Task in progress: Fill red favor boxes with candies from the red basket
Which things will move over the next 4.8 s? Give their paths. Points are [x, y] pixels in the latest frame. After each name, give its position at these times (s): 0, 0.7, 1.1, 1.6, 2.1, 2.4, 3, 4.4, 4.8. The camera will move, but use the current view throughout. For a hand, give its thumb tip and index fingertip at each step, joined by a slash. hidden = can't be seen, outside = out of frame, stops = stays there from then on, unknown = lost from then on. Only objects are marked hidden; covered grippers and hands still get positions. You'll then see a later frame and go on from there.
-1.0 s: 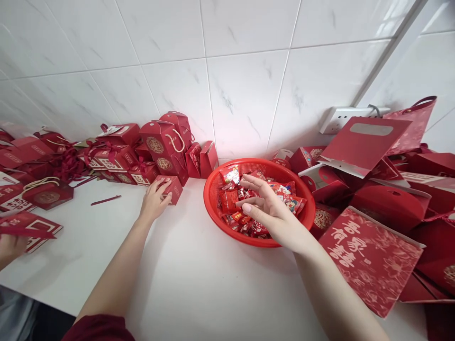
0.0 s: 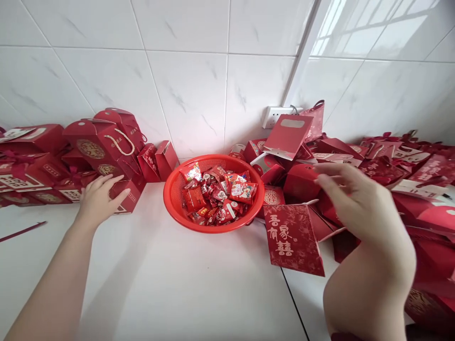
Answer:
red floral favor bag with gold characters: [293, 238] [281, 231] [281, 245] [222, 266] [220, 280] [220, 267] [219, 264] [221, 263] [223, 265]
left hand: [129, 188]/[123, 176] [182, 199]/[186, 196] [183, 208]/[187, 204] [201, 253]/[209, 262] [207, 306]/[208, 283] [202, 283]/[207, 259] [206, 286]/[214, 256] [203, 287]/[205, 271] [202, 289]/[196, 277]
right hand: [320, 180]/[313, 171] [292, 215]/[290, 218] [275, 214]/[293, 232] [234, 239]/[225, 240] [243, 296]/[219, 259] [240, 278]/[221, 233] [218, 195]/[217, 194] [218, 234]/[209, 231] [221, 196]/[214, 202]

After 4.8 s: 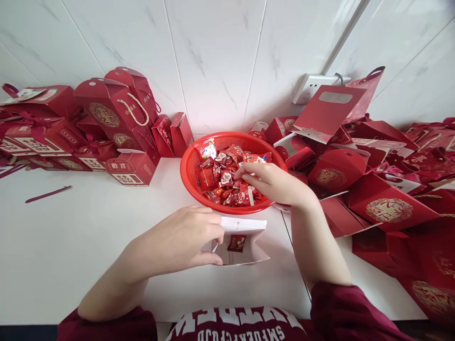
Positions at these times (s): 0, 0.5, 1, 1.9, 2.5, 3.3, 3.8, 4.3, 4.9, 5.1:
red candy packet with white pattern: hidden hidden hidden [223, 182] [237, 177] [244, 246] [258, 181] [218, 154] stops
left hand: [223, 264]/[217, 252] [221, 245]/[215, 252] unknown
right hand: [244, 174]/[235, 180] [222, 188]/[207, 156] [223, 184]/[215, 171] [227, 186]/[232, 194] [241, 186]/[233, 161] [255, 233]/[253, 234] [267, 177]/[271, 170] [244, 202]/[249, 212] [240, 182]/[231, 190] [248, 202]/[238, 213]

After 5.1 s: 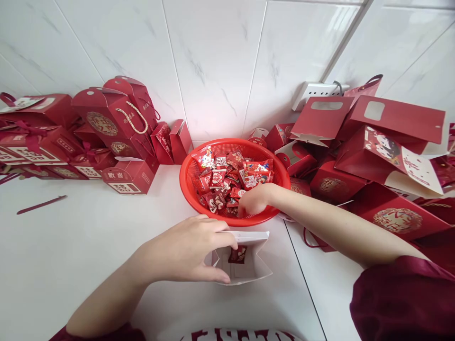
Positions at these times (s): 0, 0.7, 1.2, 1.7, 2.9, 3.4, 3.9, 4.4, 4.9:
small white and red candy packet: hidden hidden hidden hidden hidden hidden [243, 164] [243, 159] [253, 167]
right hand: [252, 213]/[241, 224] [236, 189]/[216, 181] [230, 173]/[213, 172] [234, 171]/[235, 162] unknown

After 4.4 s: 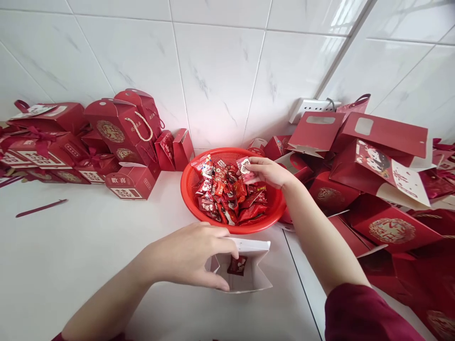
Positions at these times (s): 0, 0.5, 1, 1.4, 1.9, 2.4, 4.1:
small white and red candy packet: [244, 167] [253, 175] [250, 158] hidden hidden hidden hidden
left hand: [234, 297]/[236, 266] [232, 292]/[242, 259] [233, 293]/[241, 263] [235, 297]/[240, 265] [233, 293]/[240, 264] [231, 291]/[241, 263] [224, 188]/[219, 182]
right hand: [243, 167]/[240, 165] [253, 184]/[245, 176] [252, 165]/[248, 153] [239, 167]/[238, 164] [229, 177]/[231, 175] [238, 191]/[238, 184] [266, 319]/[264, 296]

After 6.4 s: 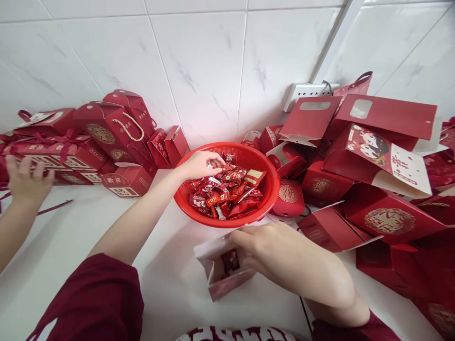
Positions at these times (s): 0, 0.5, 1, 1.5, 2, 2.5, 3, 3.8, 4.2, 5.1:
red floral favor bag with gold characters: [226, 265] [228, 259] [233, 256] [233, 258] [222, 259] [191, 334] [163, 339] outside outside [210, 201]
red plastic basket of candies: [226, 185] [226, 185] [226, 185] [226, 185] [226, 185] [223, 187] [228, 252] stops
red wrapped candy with gold print: [217, 166] [220, 247] [236, 244] hidden hidden hidden hidden hidden hidden hidden
red and white cartoon couple favor box: hidden hidden [241, 161] [241, 161] [241, 161] [241, 161] [244, 191] [240, 158] stops
small red box with white emblem and open flaps: hidden hidden hidden hidden hidden [189, 206] [189, 206] [189, 206] [202, 192] [216, 139]
left hand: [222, 171]/[225, 166] [218, 251]/[226, 250] [230, 254]/[232, 256] [221, 263]/[228, 225] [202, 247]/[218, 247] [160, 286]/[173, 297] unknown
right hand: [254, 249]/[237, 251] [244, 256]/[236, 250] [252, 242]/[242, 240] [251, 244]/[241, 206] [240, 268]/[225, 250] [235, 233]/[233, 225] [249, 213]/[248, 187] [207, 197]/[199, 164] [214, 180]/[211, 181] [253, 188]/[241, 171]

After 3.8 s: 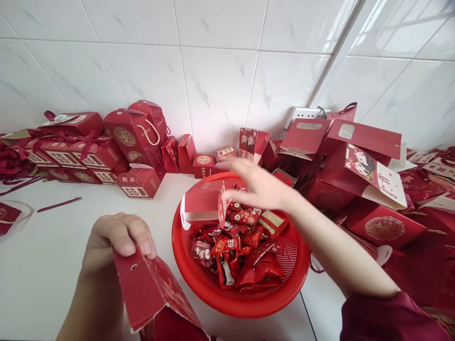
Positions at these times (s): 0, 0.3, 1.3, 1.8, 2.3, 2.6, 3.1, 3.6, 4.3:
red floral favor bag with gold characters: [158, 301] [159, 301] [230, 193] [225, 182] [237, 196] [235, 199] [244, 192] [196, 151] [154, 194]
red plastic basket of candies: [240, 244] [240, 244] [240, 244] [238, 237] [236, 204] stops
small red box with white emblem and open flaps: [204, 203] [216, 191] [229, 145] stops
left hand: [111, 261]/[130, 258] [113, 263]/[133, 260] [213, 185]/[224, 186] [208, 172]/[220, 169] [218, 187]/[237, 185] [222, 192]/[241, 184] [245, 194]/[253, 186] [183, 150]/[180, 141] [145, 182]/[140, 181]
right hand: [226, 192]/[219, 164] [229, 180]/[225, 182] [269, 182]/[258, 170] [273, 302]/[260, 273] [266, 190]/[266, 179] [251, 199]/[243, 195] [263, 192]/[252, 189] [280, 184]/[271, 181] [274, 193]/[267, 193]

